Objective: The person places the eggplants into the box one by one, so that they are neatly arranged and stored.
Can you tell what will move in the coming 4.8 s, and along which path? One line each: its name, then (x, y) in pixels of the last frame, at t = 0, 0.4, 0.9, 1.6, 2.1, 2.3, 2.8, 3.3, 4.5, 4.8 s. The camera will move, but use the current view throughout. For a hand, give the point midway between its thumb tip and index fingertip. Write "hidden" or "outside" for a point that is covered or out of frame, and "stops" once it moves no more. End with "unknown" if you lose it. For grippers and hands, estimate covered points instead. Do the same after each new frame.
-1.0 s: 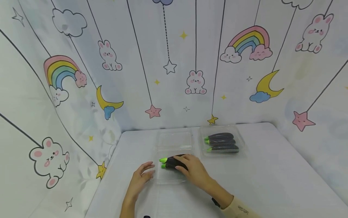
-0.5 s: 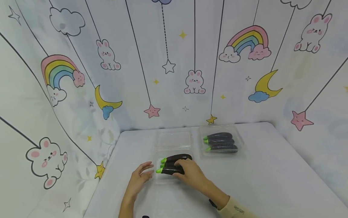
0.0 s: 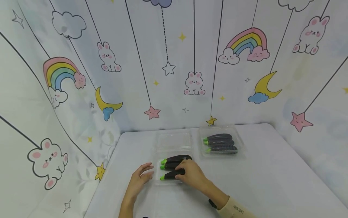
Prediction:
left hand: (152, 169) (152, 169) (152, 169) (148, 163) (151, 154) (153, 152) stops
right hand: (176, 174) (177, 174) (180, 166) (191, 148) (193, 146) (194, 147) (194, 148) stops

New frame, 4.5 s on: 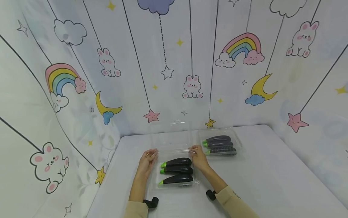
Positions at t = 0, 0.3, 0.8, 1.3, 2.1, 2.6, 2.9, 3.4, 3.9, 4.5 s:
clear plastic clamshell box: (175, 160) (174, 162) (175, 167) (175, 167) (176, 170) stops
left hand: (154, 153) (154, 154) (152, 154) (152, 154) (153, 157) (151, 163) (151, 166) (150, 174) (151, 181) (152, 185)
right hand: (192, 150) (192, 152) (192, 153) (194, 153) (197, 156) (197, 158) (199, 161) (200, 173) (199, 182) (198, 183)

